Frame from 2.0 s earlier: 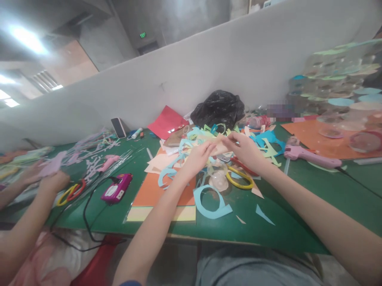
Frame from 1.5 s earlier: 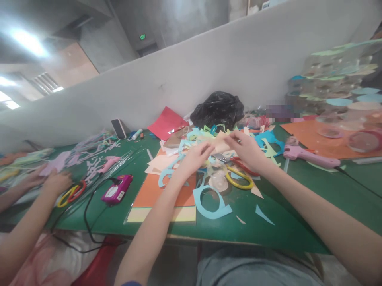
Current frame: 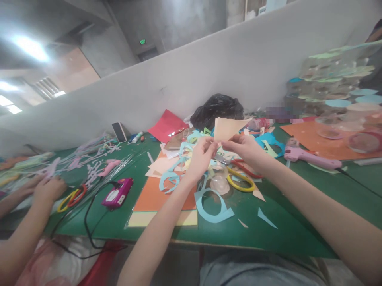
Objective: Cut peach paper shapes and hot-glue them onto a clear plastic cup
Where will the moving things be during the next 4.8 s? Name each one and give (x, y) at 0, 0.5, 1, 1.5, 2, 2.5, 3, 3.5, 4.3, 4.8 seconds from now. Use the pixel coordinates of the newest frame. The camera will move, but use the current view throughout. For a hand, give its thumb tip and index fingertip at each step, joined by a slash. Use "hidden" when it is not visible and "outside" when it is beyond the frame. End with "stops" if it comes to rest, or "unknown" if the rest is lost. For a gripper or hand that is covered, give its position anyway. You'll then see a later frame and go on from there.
peach paper piece: (227, 129) (224, 131) (214, 145) (214, 145) (215, 146) (219, 146) (221, 144) (218, 142) (205, 141) (210, 147)
left hand: (217, 142)/(215, 143) (214, 144)/(212, 147) (207, 139)/(207, 144) (208, 138)/(208, 146) (208, 140)/(208, 146) (211, 142)/(210, 149) (212, 142)/(212, 143) (220, 147)/(221, 146) (196, 136)/(197, 136) (206, 142)/(203, 142)
right hand: (221, 142)/(223, 147) (238, 127)/(239, 133) (226, 137)/(230, 146) (226, 135)/(224, 142) (226, 135)/(227, 143) (233, 131)/(230, 140) (233, 132)/(229, 140) (222, 147)/(219, 152) (223, 147)/(223, 153) (225, 150)/(215, 147)

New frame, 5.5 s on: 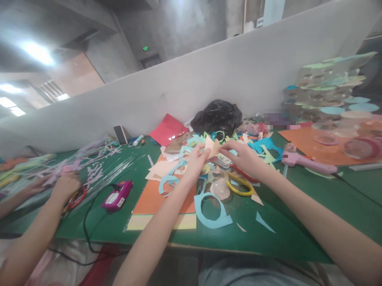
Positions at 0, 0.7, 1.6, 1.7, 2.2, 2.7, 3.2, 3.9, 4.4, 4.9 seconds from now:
peach paper piece: (212, 148) (215, 150) (219, 153) (219, 153) (220, 153) (219, 149) (212, 143) (213, 143) (215, 144) (217, 145)
left hand: (211, 149)/(210, 147) (216, 151)/(214, 150) (221, 154)/(224, 150) (222, 153)/(225, 150) (220, 151)/(221, 150) (226, 155)/(223, 158) (214, 147)/(215, 152) (213, 146)/(213, 154) (214, 148)/(214, 153) (216, 148)/(217, 151)
right hand: (222, 151)/(219, 154) (221, 150)/(222, 156) (220, 148)/(222, 149) (220, 148)/(221, 148) (221, 146)/(225, 152) (222, 143)/(225, 150) (219, 148)/(222, 148) stops

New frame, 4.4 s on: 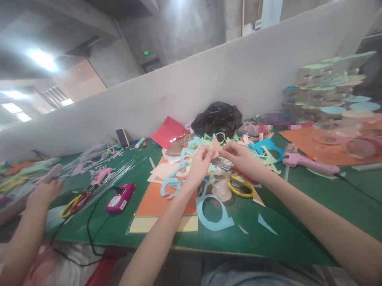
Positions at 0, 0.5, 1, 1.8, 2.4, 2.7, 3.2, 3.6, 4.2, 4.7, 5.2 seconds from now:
peach paper piece: (215, 146) (218, 147) (217, 147) (213, 145) (212, 146) (213, 146) (213, 145) (221, 147) (222, 149) (224, 148) (219, 146)
left hand: (214, 150)/(214, 154) (217, 150)/(217, 153) (217, 152)/(217, 153) (213, 149)/(213, 152) (212, 148)/(212, 151) (212, 148)/(212, 151) (213, 147)/(212, 150) (221, 151)/(223, 153) (221, 152)/(224, 153) (221, 153)/(221, 159) (216, 150)/(216, 153)
right hand: (219, 151)/(223, 156) (219, 152)/(222, 153) (219, 153)/(222, 153) (218, 151)/(223, 153) (218, 153)/(217, 157) (218, 153)/(219, 156) (218, 152)/(221, 148) (222, 146)/(222, 152) (224, 143)/(222, 151) (225, 141)/(223, 148) (216, 154)/(219, 160)

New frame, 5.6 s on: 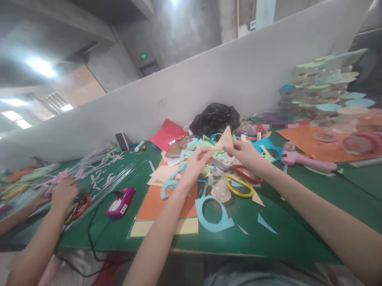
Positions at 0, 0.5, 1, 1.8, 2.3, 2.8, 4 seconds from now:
peach paper piece: (226, 140) (220, 144) (225, 146) (213, 152) (212, 152) (213, 152) (201, 144)
yellow and red scissors: (238, 178) (238, 178) (238, 178) (238, 178) (238, 178) (238, 178) (231, 173)
left hand: (213, 152)/(213, 154) (216, 154)/(218, 159) (220, 155)/(219, 157) (215, 153)/(216, 158) (214, 152)/(215, 158) (214, 152)/(215, 158) (206, 150)/(203, 153)
right hand: (222, 148)/(227, 154) (219, 152)/(225, 158) (218, 157)/(221, 159) (218, 159)/(222, 165) (218, 156)/(226, 164) (219, 154)/(227, 164) (232, 174)/(235, 165)

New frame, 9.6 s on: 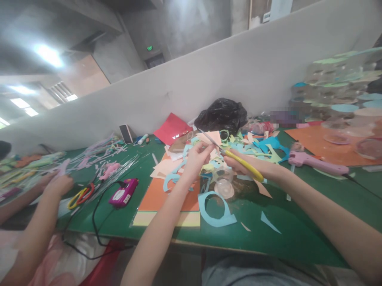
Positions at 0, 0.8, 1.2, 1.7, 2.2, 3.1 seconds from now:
peach paper piece: (212, 139) (216, 142) (216, 142) (217, 156) (218, 154) (226, 144)
yellow and red scissors: (233, 157) (234, 157) (234, 157) (241, 147) (236, 155) (243, 166)
left hand: (216, 144)/(211, 151) (214, 143)/(209, 150) (215, 143)/(209, 151) (206, 146)/(194, 139) (216, 157)/(217, 146) (218, 148)/(222, 142)

